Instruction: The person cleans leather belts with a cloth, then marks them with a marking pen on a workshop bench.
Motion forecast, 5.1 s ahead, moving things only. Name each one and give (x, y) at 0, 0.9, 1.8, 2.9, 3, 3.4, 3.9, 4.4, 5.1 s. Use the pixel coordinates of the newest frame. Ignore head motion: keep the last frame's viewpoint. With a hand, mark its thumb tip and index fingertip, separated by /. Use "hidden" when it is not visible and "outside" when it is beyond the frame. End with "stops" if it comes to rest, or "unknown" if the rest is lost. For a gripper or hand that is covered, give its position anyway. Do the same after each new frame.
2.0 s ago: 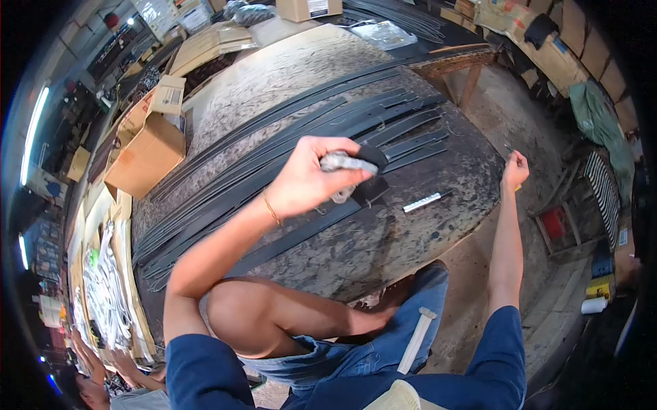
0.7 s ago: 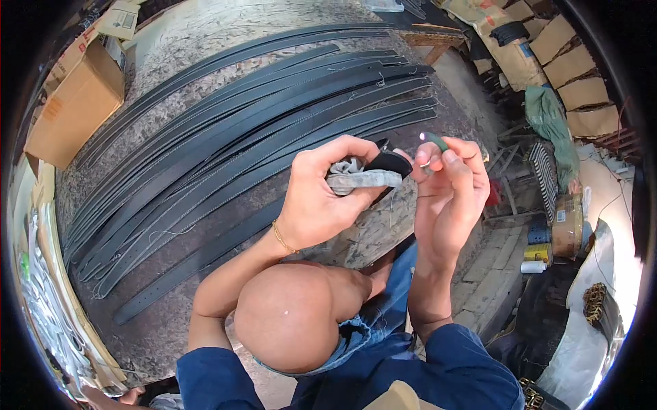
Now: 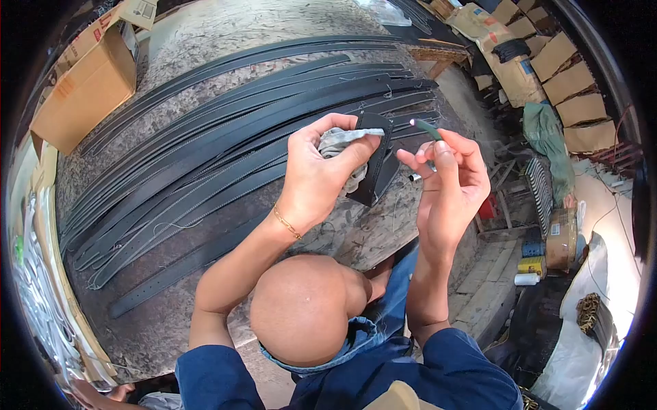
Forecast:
black leather belt: (244, 232) (219, 248) (240, 235) (326, 179) stops
grey cleaning cloth: (344, 146) (329, 140) (332, 127) (190, 282) (202, 279) (312, 198) hidden hidden hidden
small green marking stick with glowing tip: (427, 127) (400, 123) hidden (452, 135) (440, 140) (441, 146) (441, 145) (441, 147) (450, 151)
left hand: (375, 141)/(369, 130) (341, 111)/(335, 107) (347, 118)/(344, 126) (192, 277)/(173, 265) (206, 268)/(191, 253) (310, 208)/(333, 196) (276, 229)/(275, 226) (342, 196)/(347, 183) (324, 204)/(331, 187)
right hand: (440, 142)/(438, 127) (413, 141)/(410, 126) (387, 114)/(398, 101) (453, 142)/(458, 134) (442, 148)/(445, 141) (441, 154)/(443, 149) (440, 154)/(443, 148) (441, 154)/(443, 148) (450, 157)/(451, 153)

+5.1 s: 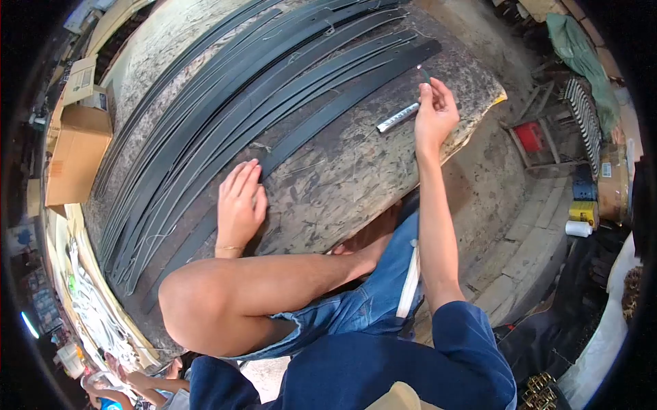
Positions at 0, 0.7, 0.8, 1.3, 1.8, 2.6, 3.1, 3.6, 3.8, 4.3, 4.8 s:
black leather belt: (289, 146) (289, 146) (289, 146) (289, 146) (241, 200) (271, 182) (246, 182) stops
grey cleaning cloth: hidden hidden hidden hidden hidden hidden (182, 296) (185, 269) (162, 272) (172, 266) (182, 260)
small green marking stick with glowing tip: (426, 76) (423, 74) (423, 73) (423, 73) (423, 73) (428, 75) (267, 146) (364, 137) (430, 148) (425, 161) (393, 135)
left hand: (259, 188)/(259, 169) (267, 178)/(263, 164) (260, 179)/(254, 182) (189, 267)/(180, 258) (179, 272)/(168, 258) (210, 260)/(204, 246) (196, 275)/(197, 280) (178, 240)/(177, 239) (178, 235)/(178, 234) (181, 237)/(180, 233) (176, 238)/(172, 232)
right hand: (427, 85)/(430, 79) (423, 84)/(427, 77) (423, 84)/(428, 77) (424, 82)/(429, 77) (421, 84)/(428, 79) (429, 87)/(433, 80) (274, 154)/(272, 141) (370, 151)/(369, 137) (433, 161)/(435, 150) (431, 174)/(433, 167) (394, 155)/(401, 142)

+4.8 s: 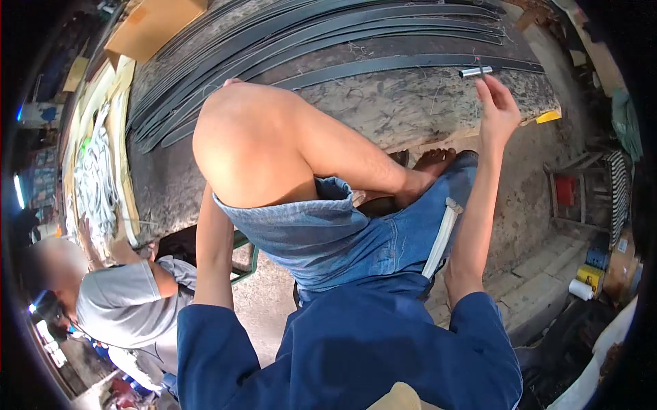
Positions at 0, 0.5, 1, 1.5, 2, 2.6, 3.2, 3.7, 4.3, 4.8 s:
grey cleaning cloth: (235, 112) (247, 114) (245, 106) (238, 115) (233, 114) (233, 114) (229, 85) (221, 106) stops
small green marking stick with glowing tip: (480, 69) (388, 46) (303, 51) (268, 59) (254, 84) (252, 85) (262, 62) (329, 46) (335, 44) (296, 81)
left hand: (242, 90)/(240, 84) (242, 94)/(248, 85) (249, 87)/(247, 90) (244, 103)/(241, 107) (241, 105)/(238, 107) (240, 105)/(238, 107) (226, 86)/(223, 85) (278, 94)/(273, 87) (288, 93)/(287, 91) (282, 90)/(280, 86)
right hand: (479, 82)/(485, 78) (393, 53)/(393, 49) (308, 53)/(308, 51) (273, 61)/(273, 55) (262, 83)/(258, 78) (260, 83)/(256, 79) (267, 61)/(265, 58) (333, 48)/(333, 43) (340, 45)/(338, 41) (305, 77)/(302, 73)

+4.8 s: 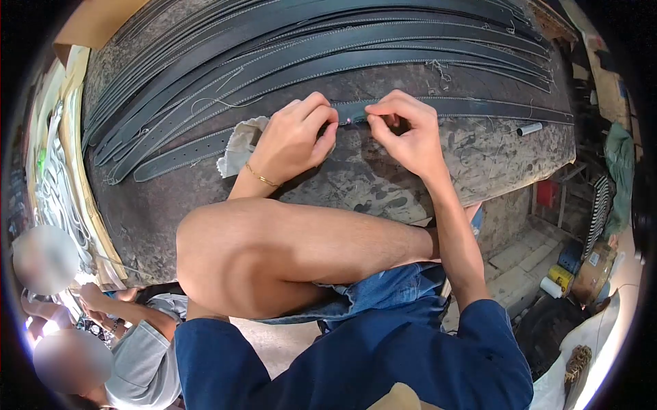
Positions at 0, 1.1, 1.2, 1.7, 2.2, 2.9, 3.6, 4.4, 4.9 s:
grey cleaning cloth: (241, 147) (241, 147) (241, 141) (331, 136) (327, 135) (325, 137) (331, 134) (330, 134) (297, 144)
small green marking stick with glowing tip: (359, 119) (354, 119) (363, 109) (420, 70) (382, 90) (371, 99) (376, 94) (371, 100) (408, 77)
left hand: (333, 128)/(332, 121) (329, 127)/(328, 120) (322, 135)/(321, 121) (330, 137)/(346, 127) (351, 100)/(354, 92) (351, 100)/(351, 93) (344, 99)/(345, 90) (349, 100)/(351, 93) (311, 95)/(306, 94)
right hand: (374, 117)/(371, 109) (370, 118)/(367, 110) (374, 113)/(373, 106) (425, 80)/(424, 73) (396, 95)/(395, 87) (385, 103)/(385, 93) (390, 99)/(389, 89) (385, 102)/(384, 91) (418, 84)/(417, 76)

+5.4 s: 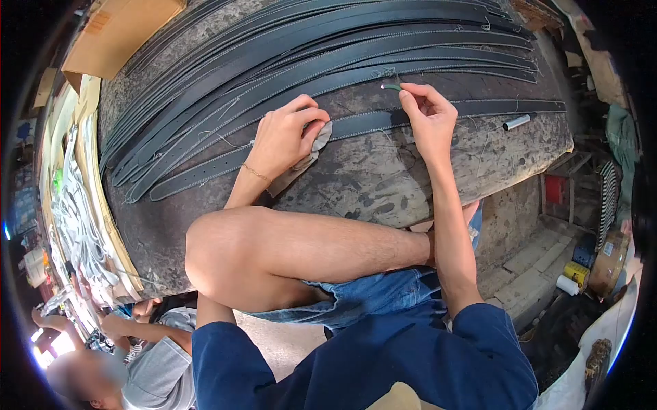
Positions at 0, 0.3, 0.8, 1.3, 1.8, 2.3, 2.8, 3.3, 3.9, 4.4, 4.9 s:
grey cleaning cloth: (310, 154) (307, 164) (324, 176) (306, 130) (306, 130) (306, 130) (306, 130) (378, 148) (251, 119) (365, 80) (387, 91)
small green marking stick with glowing tip: (392, 87) (397, 86) (426, 86) (387, 125) (384, 126) (386, 121) (388, 117) (485, 130) (535, 180) (534, 177) (529, 126)
left hand: (321, 125)/(323, 118) (316, 137)/(306, 137) (383, 135)/(389, 128) (364, 147)/(378, 144) (363, 148)/(379, 144) (365, 149)/(376, 145) (363, 146)/(369, 136) (370, 146)/(381, 139) (226, 25)/(239, 34) (446, 117)/(447, 111) (469, 121)/(471, 117)
right hand: (402, 92)/(401, 86) (406, 92)/(404, 85) (435, 93)/(434, 86) (401, 126)/(399, 117) (397, 128)/(394, 119) unknown

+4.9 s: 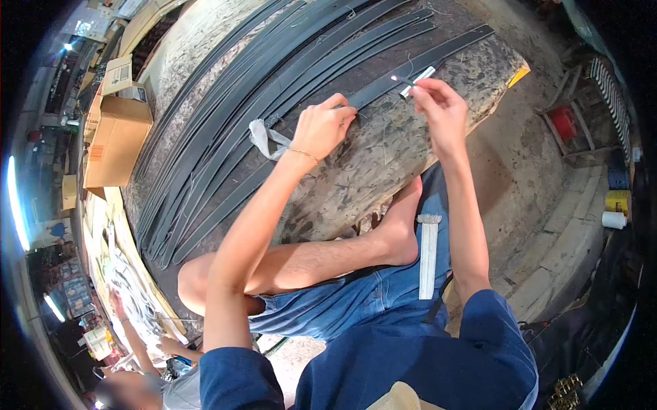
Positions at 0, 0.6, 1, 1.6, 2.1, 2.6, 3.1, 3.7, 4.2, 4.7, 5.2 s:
grey cleaning cloth: (268, 139) (267, 141) (269, 144) (270, 147) (271, 148) (270, 147) (250, 159) (254, 157) (261, 156) stops
small green marking stick with glowing tip: (404, 81) (356, 99) (358, 93) (358, 94) (354, 107) (353, 106) (360, 89) (367, 78) (357, 83) (344, 97) (343, 98)
left hand: (351, 118)/(353, 113) (339, 132)/(338, 127) (358, 127)/(346, 111) (346, 117)/(343, 115) (340, 118)/(336, 114) (339, 115)/(334, 111) (328, 148)/(327, 133) (332, 117)/(330, 111) (337, 106)/(333, 105) stops
right hand: (416, 89)/(417, 81) (363, 97)/(363, 95) (366, 92)/(364, 90) (367, 90)/(365, 87) (362, 103)/(362, 97) (362, 103)/(361, 97) (368, 89)/(366, 87) (375, 81)/(373, 78) (365, 82)/(364, 80) (353, 95)/(353, 89) (352, 95)/(351, 89)

